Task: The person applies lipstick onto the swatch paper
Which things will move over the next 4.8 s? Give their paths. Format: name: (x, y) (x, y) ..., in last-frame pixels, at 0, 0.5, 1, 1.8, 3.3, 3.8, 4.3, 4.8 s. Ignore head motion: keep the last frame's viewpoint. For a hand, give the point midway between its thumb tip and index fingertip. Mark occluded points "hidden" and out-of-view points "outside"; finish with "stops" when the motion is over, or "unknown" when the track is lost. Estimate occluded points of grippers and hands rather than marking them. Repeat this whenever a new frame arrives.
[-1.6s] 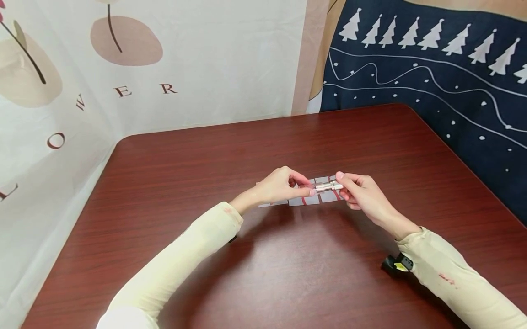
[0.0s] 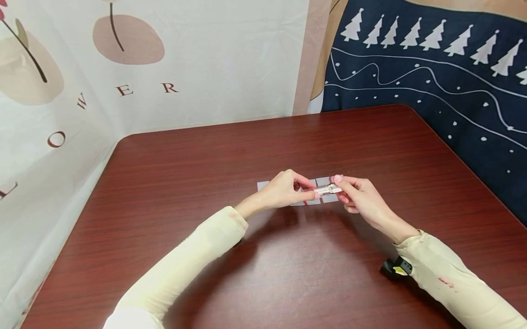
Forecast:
left hand: (310, 196) (311, 196) (312, 196) (316, 196) (314, 192) (323, 187) (328, 194) (324, 188)
right hand: (327, 184) (326, 185) (327, 185) (333, 187) (323, 190) (325, 190) (321, 200) (316, 201)

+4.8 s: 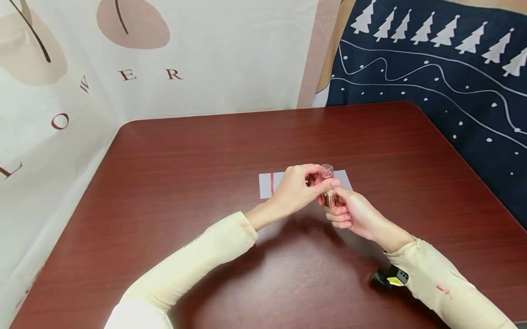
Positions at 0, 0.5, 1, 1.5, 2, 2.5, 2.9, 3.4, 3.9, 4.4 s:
lipstick tube with clear cap: (329, 186) (323, 177) (322, 180) (321, 182) (320, 181) (322, 180) (322, 181) (322, 184) (325, 180) (317, 157)
left hand: (328, 183) (320, 175) (319, 162) (318, 170) (317, 169) (319, 167) (321, 166) (321, 170) (325, 165) (316, 145)
right hand: (319, 195) (318, 192) (316, 192) (313, 195) (312, 192) (309, 198) (309, 197) (307, 203) (309, 203) (309, 217)

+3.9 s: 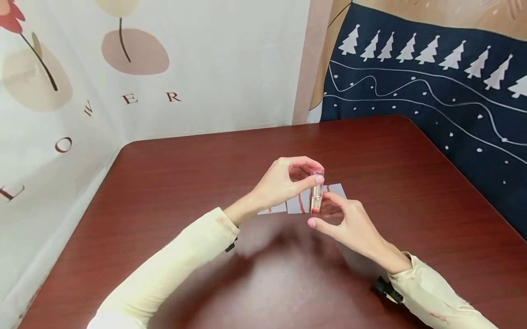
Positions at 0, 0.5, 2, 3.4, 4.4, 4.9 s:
lipstick tube with clear cap: (317, 192) (309, 170) (299, 167) stops
left hand: (316, 177) (307, 158) (294, 163) (295, 167) (281, 205) (286, 218)
right hand: (304, 215) (305, 229) (309, 221) (314, 221) (326, 210) (316, 216)

